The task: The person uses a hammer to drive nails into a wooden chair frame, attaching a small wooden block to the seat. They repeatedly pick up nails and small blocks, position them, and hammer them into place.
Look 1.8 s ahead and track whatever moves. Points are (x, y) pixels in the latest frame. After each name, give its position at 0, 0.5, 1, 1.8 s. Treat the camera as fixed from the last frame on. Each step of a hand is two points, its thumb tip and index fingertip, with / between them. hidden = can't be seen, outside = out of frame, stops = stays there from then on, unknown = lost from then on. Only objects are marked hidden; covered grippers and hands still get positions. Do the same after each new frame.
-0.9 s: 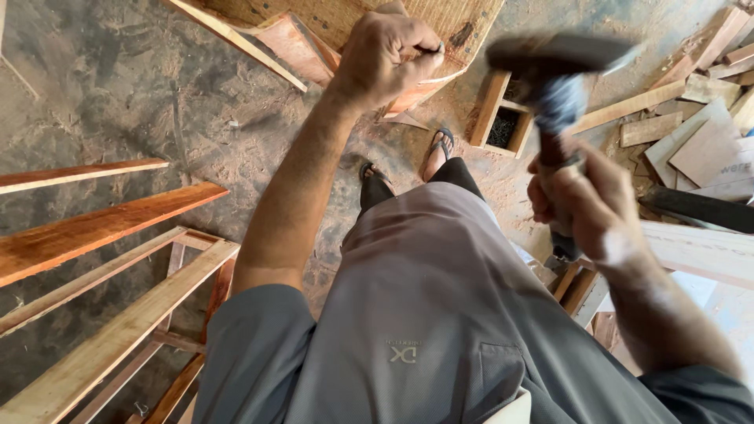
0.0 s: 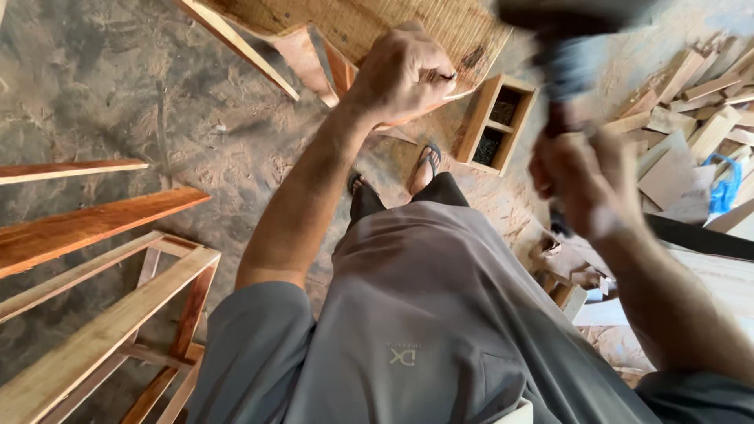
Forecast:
hammer with blue-wrapped handle: (563, 88) (682, 93) (498, 125) (502, 104)
small dark nails: (441, 77) hidden hidden (416, 27)
left hand: (449, 76)/(448, 77) (422, 32)/(433, 21) (421, 42)/(434, 27) (441, 30)/(443, 27)
right hand: (556, 141)/(545, 167) (574, 152)/(566, 173) (497, 154)/(506, 186) (511, 134)/(512, 166)

